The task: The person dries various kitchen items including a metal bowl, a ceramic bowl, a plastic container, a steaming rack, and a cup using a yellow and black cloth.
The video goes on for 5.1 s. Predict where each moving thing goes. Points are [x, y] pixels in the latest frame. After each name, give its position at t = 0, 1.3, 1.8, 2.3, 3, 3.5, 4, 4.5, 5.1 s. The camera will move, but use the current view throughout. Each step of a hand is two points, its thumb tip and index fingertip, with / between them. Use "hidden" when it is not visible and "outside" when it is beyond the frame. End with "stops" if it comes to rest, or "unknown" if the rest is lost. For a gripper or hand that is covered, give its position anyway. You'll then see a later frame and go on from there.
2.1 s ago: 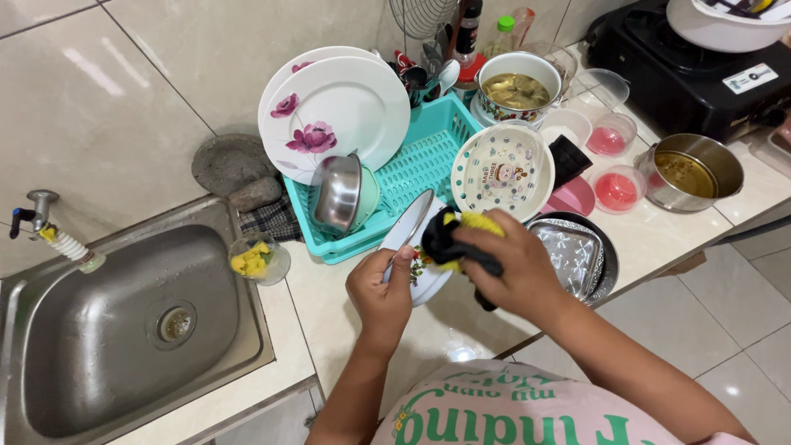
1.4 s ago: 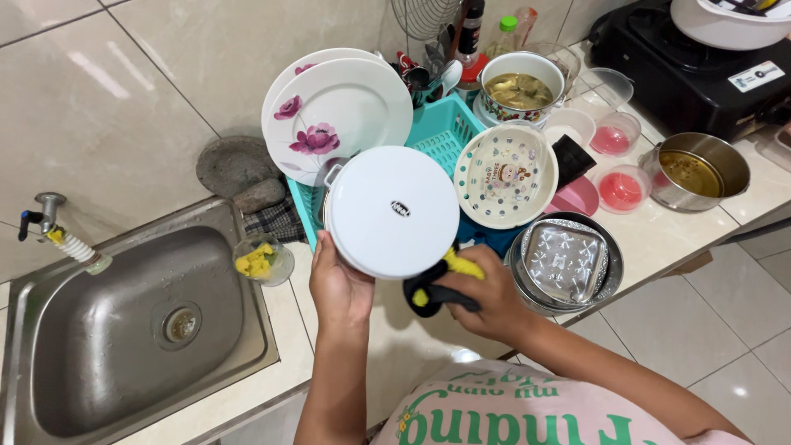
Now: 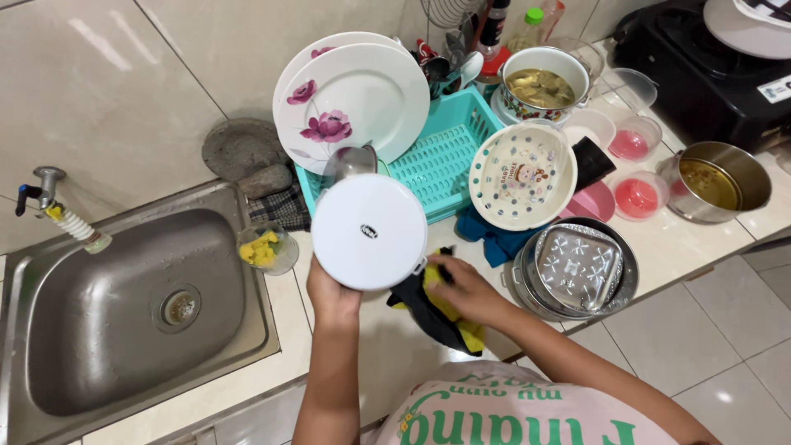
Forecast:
white enamel pot with floral print: [370, 231] [348, 181] stops
yellow and black cloth: [439, 309] [437, 280] stops
clear square plastic container: [577, 268] [577, 268] [577, 268] [577, 268] [578, 260] [542, 276] [475, 281] [444, 266] [439, 264]
round stainless steel pot: [577, 272] [577, 272] [577, 272] [577, 272] [578, 262] [542, 276] [475, 281] [444, 268] [444, 271]
left hand: [322, 240]/[332, 224] [314, 187]/[299, 176] [316, 191]/[289, 181] [382, 224]/[352, 204] [549, 265]/[523, 241] [510, 280]/[494, 255] [444, 286]/[430, 267] [415, 274]/[393, 249] [419, 271]/[401, 246]
right hand: [432, 286]/[427, 260] [366, 190]/[390, 156] [383, 220]/[392, 180] [490, 243]/[480, 216] [634, 254]/[615, 245] [583, 273]/[582, 258] [515, 272]/[515, 259] [471, 263]/[478, 226] [459, 246]/[462, 236]

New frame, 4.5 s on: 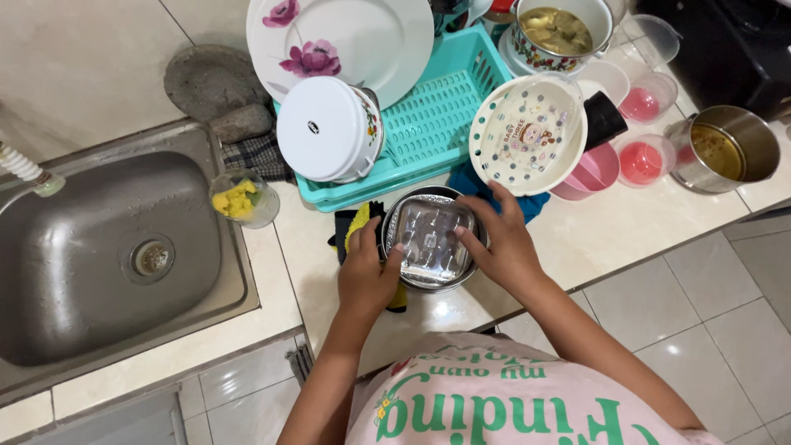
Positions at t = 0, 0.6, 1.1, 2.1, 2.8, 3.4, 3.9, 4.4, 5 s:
yellow and black cloth: [356, 232] [356, 232] [356, 232] [317, 231] [540, 187] [650, 158] [710, 175] [733, 158] [766, 110]
clear square plastic container: [430, 239] [424, 237] [359, 227] [269, 256] [499, 227] [614, 172] [696, 132] [687, 128] [704, 157]
left hand: [398, 246]/[376, 218] [404, 244]/[385, 215] [350, 260]/[359, 235] [254, 265]/[256, 235] [485, 224]/[478, 191] [578, 194]/[547, 165] [686, 161]/[610, 112] [673, 209]/[729, 146] [674, 181]/[669, 155]
right hand: [459, 236]/[470, 197] [448, 219]/[452, 208] [387, 233]/[386, 201] [334, 263]/[327, 192] [538, 188]/[551, 141] [665, 142]/[662, 115] [710, 148]/[700, 123] [727, 145]/[729, 103] [738, 116]/[777, 88]

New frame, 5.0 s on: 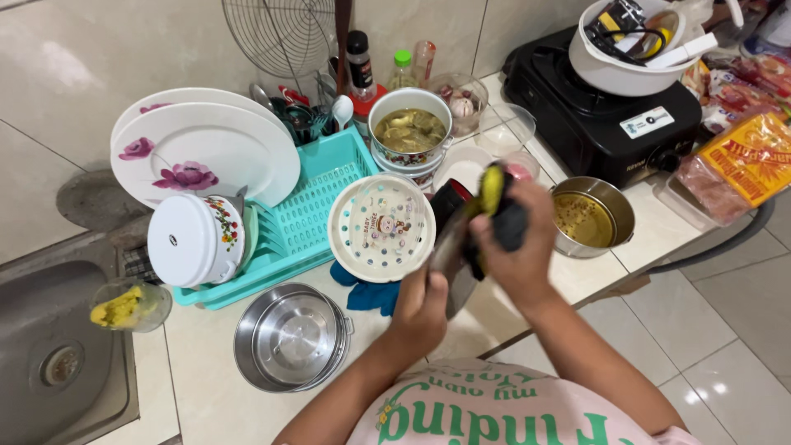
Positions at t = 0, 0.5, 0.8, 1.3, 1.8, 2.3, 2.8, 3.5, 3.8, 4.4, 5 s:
yellow and black cloth: [498, 213] [458, 240] [433, 269] [438, 273] [443, 279] [442, 311] [453, 314] stops
clear square plastic container: [455, 257] [441, 265] [425, 220] [430, 219] [445, 245] [354, 256] [344, 294] [310, 171] [323, 174] [337, 171] [323, 163]
left hand: [445, 278]/[456, 250] [423, 260]/[440, 286] [369, 236]/[411, 233] [371, 235]/[406, 224] [409, 260]/[435, 272] [302, 277]/[332, 264] [373, 343]/[354, 304] [262, 340]/[252, 318] [274, 313]/[268, 295] [284, 293]/[278, 277] [283, 275]/[278, 258]
right hand: [483, 218]/[510, 192] [450, 223]/[462, 206] [420, 305]/[421, 288] [433, 304]/[437, 290] [433, 304]/[438, 286] [436, 318]/[433, 301] [405, 271]/[369, 267] [322, 157]/[305, 152] [335, 162]/[321, 161] [344, 151]/[338, 148] [322, 148]/[317, 143]

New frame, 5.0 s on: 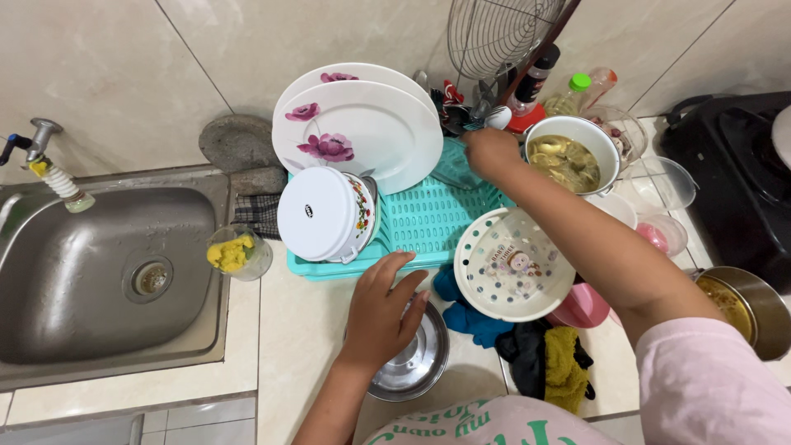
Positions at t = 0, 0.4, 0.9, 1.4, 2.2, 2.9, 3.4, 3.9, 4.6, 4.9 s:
yellow and black cloth: [548, 363] [548, 363] [548, 363] [548, 363] [548, 363] [548, 363] [548, 363] [539, 365] [538, 377] [472, 324]
round stainless steel pot: [412, 351] [412, 351] [412, 351] [412, 351] [412, 351] [389, 342] [397, 333] [406, 357] [407, 327] [428, 341]
left hand: [425, 294]/[424, 274] [423, 295]/[422, 274] [422, 296]/[421, 276] [421, 298]/[418, 279] [358, 314]/[349, 294] [349, 347]/[345, 316] [376, 360]/[346, 313] [386, 381]/[368, 341] [366, 330]/[357, 289] [425, 378]/[388, 315]
right hand: [467, 150]/[461, 142] [480, 153]/[467, 150] [464, 152]/[450, 144] [469, 150]/[461, 145] [466, 199]/[469, 173] [437, 341]/[427, 309] [443, 341]/[451, 295] [534, 384]/[574, 351] [544, 414]/[561, 365] [462, 335]/[494, 303]

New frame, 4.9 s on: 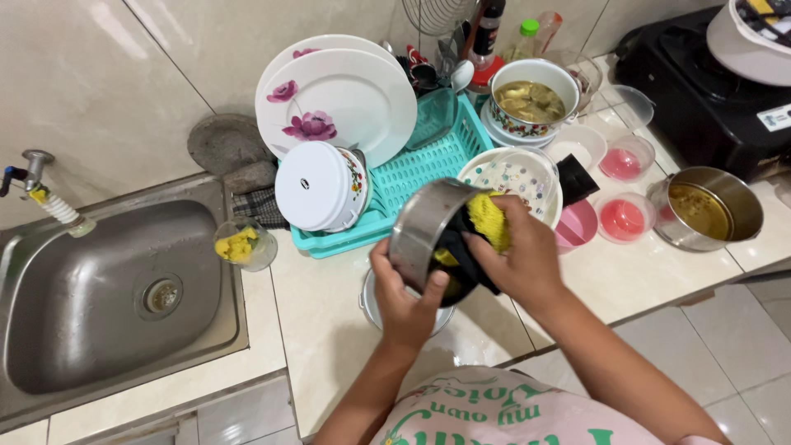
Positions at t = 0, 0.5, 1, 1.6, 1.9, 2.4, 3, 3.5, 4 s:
yellow and black cloth: [476, 237] [447, 252] [460, 234] [448, 238] [438, 244] [433, 252] [454, 288] [497, 228] [481, 208]
round stainless steel pot: [439, 240] [449, 242] [472, 250] [449, 239] [466, 234] [438, 213] [391, 211] [409, 234] [429, 225]
left hand: [442, 275]/[400, 239] [442, 262]/[398, 222] [442, 252]/[413, 214] [432, 250]/[381, 207] [435, 253]/[394, 204] [426, 246]/[375, 193] [380, 239]/[334, 197] [399, 269]/[353, 217] [439, 261]/[374, 222]
right hand: [468, 239]/[489, 202] [437, 301]/[433, 279] [455, 239]/[454, 205] [456, 248]/[446, 212] [430, 254]/[430, 219] [444, 265]/[429, 233] [478, 297]/[450, 269] [492, 251]/[515, 194] [469, 226]/[498, 185]

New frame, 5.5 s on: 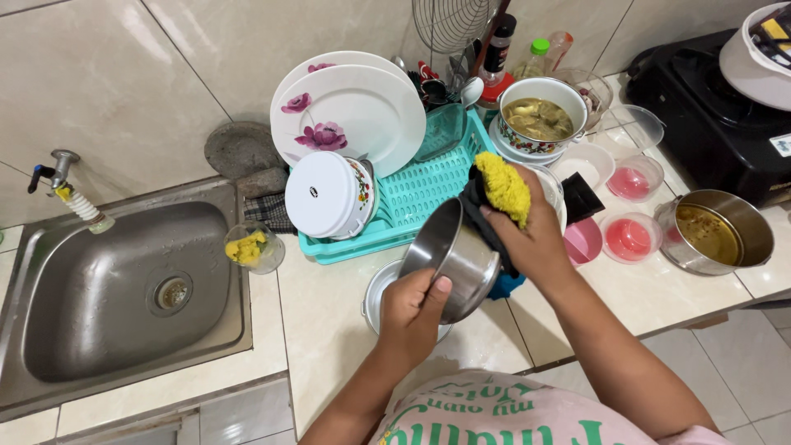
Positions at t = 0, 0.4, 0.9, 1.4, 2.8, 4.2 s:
yellow and black cloth: [497, 198] [446, 265] [478, 297] [527, 218] [481, 240] [482, 303]
round stainless steel pot: [450, 260] [446, 221] [437, 233] [448, 267] [439, 262] [418, 261]
left hand: [446, 279]/[438, 301] [422, 255]/[431, 239] [367, 241]/[393, 223] [370, 255]/[399, 244] [381, 244]/[404, 236] [394, 244]/[396, 223]
right hand: [486, 215]/[504, 171] [440, 289]/[444, 261] [459, 317]/[476, 314] [530, 233]/[511, 225] [474, 261]/[494, 229] [488, 332]/[476, 292]

